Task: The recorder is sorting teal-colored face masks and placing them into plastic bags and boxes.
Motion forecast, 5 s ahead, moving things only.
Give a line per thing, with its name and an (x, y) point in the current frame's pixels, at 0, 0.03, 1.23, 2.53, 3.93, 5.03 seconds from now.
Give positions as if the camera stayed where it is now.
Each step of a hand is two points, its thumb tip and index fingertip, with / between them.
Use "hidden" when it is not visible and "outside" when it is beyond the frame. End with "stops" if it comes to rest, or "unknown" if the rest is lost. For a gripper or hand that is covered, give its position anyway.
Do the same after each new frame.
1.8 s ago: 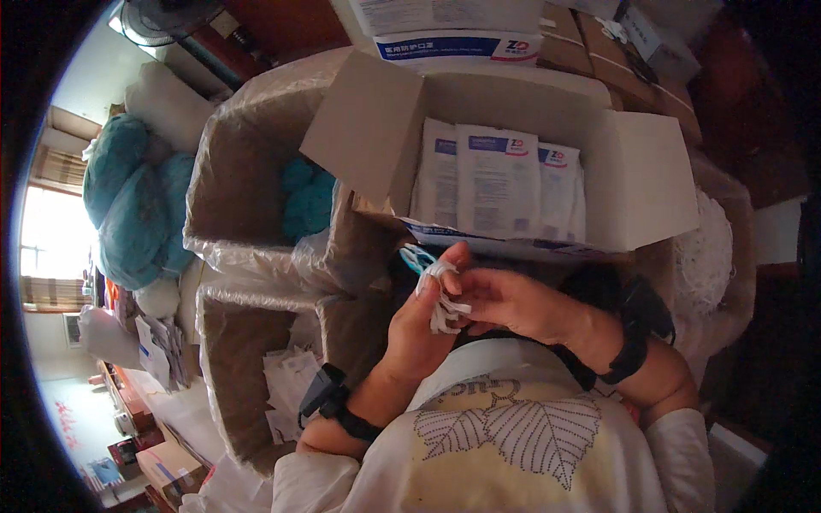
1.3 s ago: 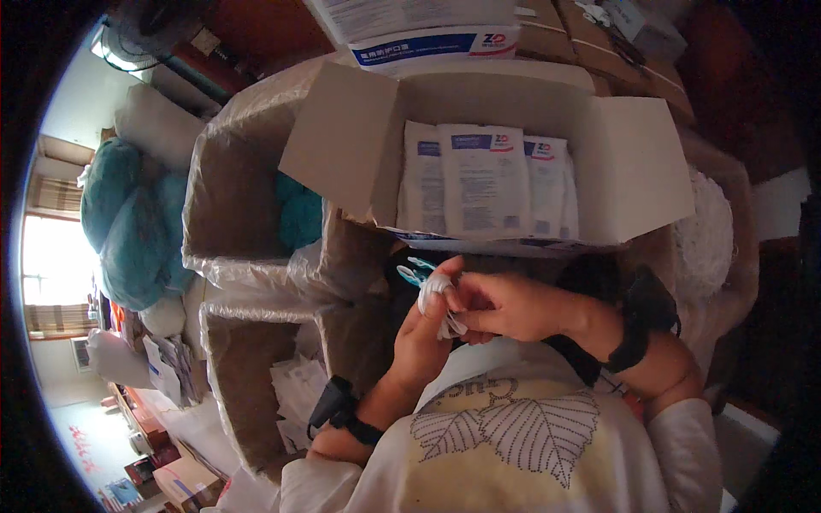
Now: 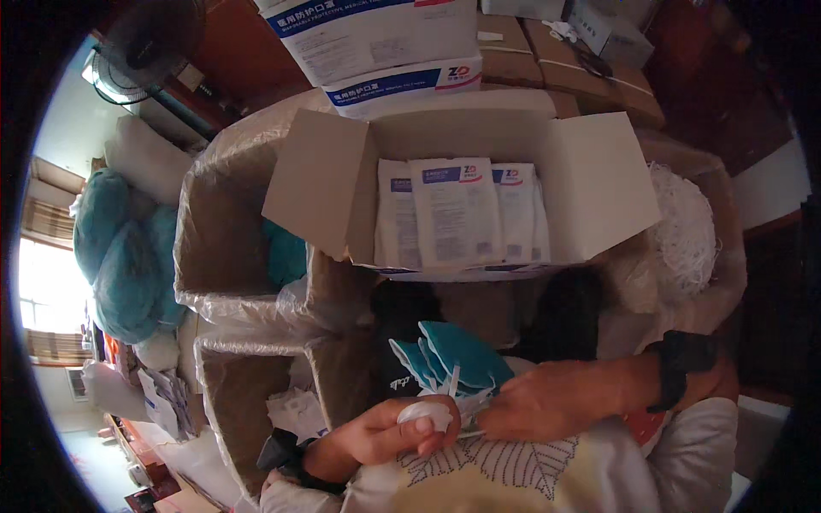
bunch of teal face masks: (452, 359) (452, 359) (452, 318) (378, 304) (381, 310) (426, 329)
left hand: (423, 419)/(423, 450) (424, 419)/(423, 451) (394, 343)/(426, 337) (364, 300)/(383, 305) (376, 312)/(398, 290) (360, 317)/(370, 340)
right hand: (501, 437)/(506, 424) (501, 436)/(508, 423) (427, 391)/(427, 394) (407, 353)/(415, 336) (390, 348)/(397, 323) (448, 379)/(465, 379)

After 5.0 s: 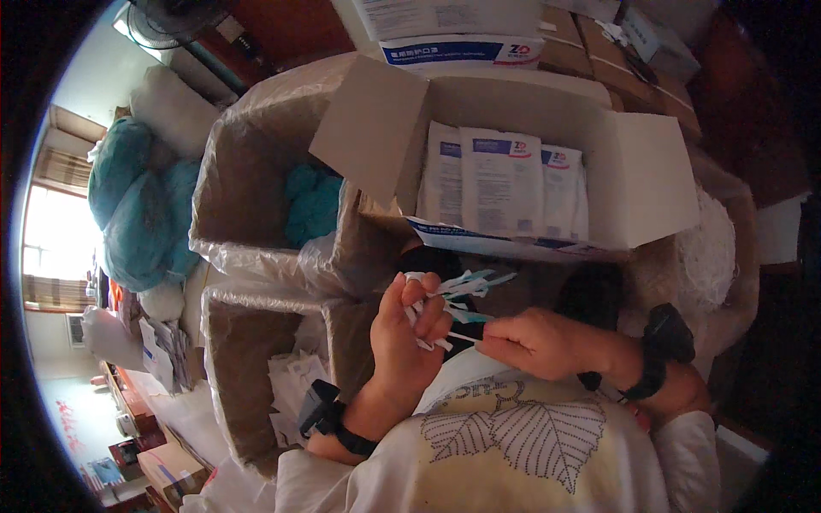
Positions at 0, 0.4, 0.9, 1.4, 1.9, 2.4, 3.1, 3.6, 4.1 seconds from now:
bunch of teal face masks: (467, 295) (408, 286) (472, 269) (392, 300) (391, 282) (418, 282) (416, 310) (496, 285) (449, 293)
left hand: (398, 275)/(407, 301) (312, 278)/(322, 291) (395, 269)/(418, 267) (407, 275)/(438, 259) (412, 277)/(435, 259) (387, 277)/(414, 273) (352, 287)/(368, 305) (398, 280)/(433, 261) (405, 279)/(443, 260)
right hand: (484, 351)/(497, 354) (519, 350)/(529, 360) (424, 321)/(426, 309) (441, 298)/(430, 300) (441, 295)/(426, 293) (449, 296)/(451, 291) (548, 345)/(548, 368) (440, 317)/(435, 296) (462, 302)/(456, 280)

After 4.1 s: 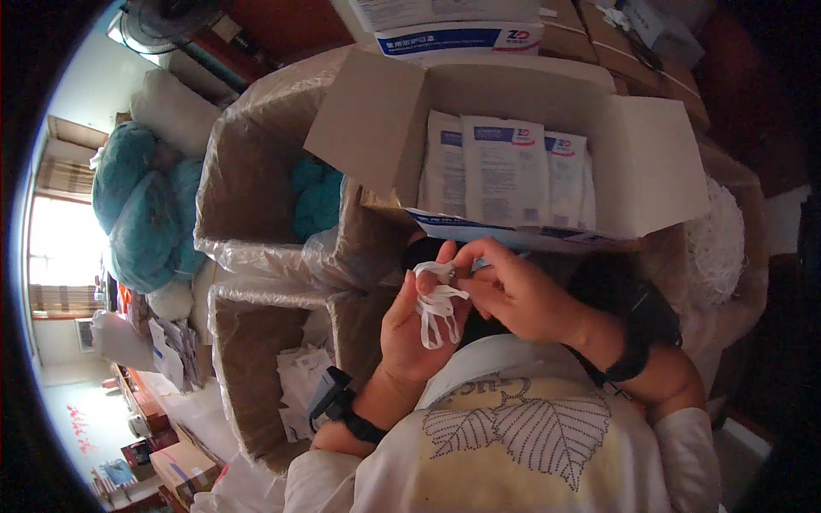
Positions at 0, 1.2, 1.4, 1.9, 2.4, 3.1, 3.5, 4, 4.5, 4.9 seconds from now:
bunch of teal face masks: (452, 285) (485, 275) (466, 282) (452, 271) (466, 289) (482, 344) (478, 345) (482, 327) (464, 357) (524, 373)
white elastic ear loops: hidden hidden hidden hidden hidden (514, 294) (490, 291) (497, 257) (494, 330) (560, 360)
left hand: (407, 272)/(445, 251) (433, 277)/(467, 265) (425, 272)/(463, 259) (382, 264)/(398, 266) (394, 268)/(412, 282) (448, 326)/(444, 311) (472, 310)/(479, 312) (457, 290)/(453, 294) (455, 340)/(449, 330) (500, 380)/(500, 367)
right hand: (465, 294)/(459, 272) (446, 317)/(442, 307) (455, 318)/(444, 317) (537, 294)/(530, 294) (495, 318)/(506, 259) (497, 327)/(488, 309) (489, 328)/(489, 308) (515, 249)/(495, 249) (498, 373)/(519, 367) (565, 407)/(582, 398)

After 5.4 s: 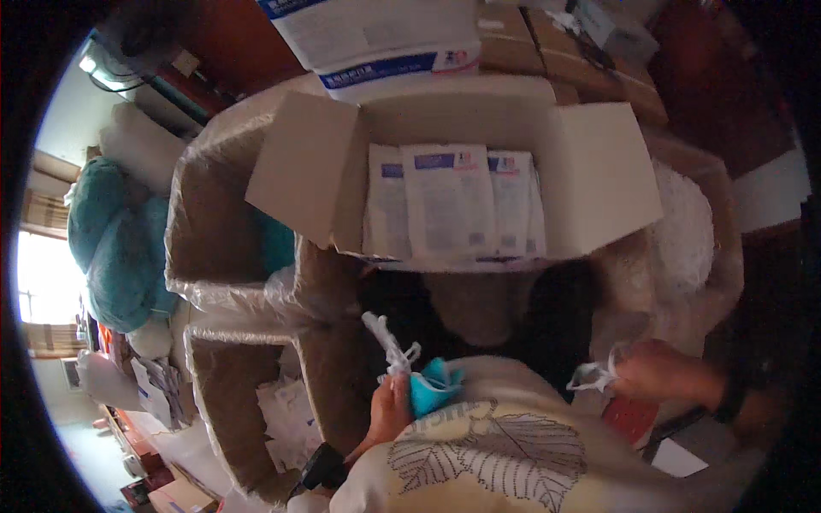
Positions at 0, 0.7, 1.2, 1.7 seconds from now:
bunch of teal face masks: (432, 387) (380, 399) (448, 360) (447, 377)
left hand: (400, 374)/(412, 379) (397, 359)/(431, 355) (451, 383)/(442, 334) (448, 348)/(433, 333)
right hand: (577, 383)/(578, 380) (421, 387)/(403, 352) (460, 358)/(463, 335) (503, 355)/(500, 341)

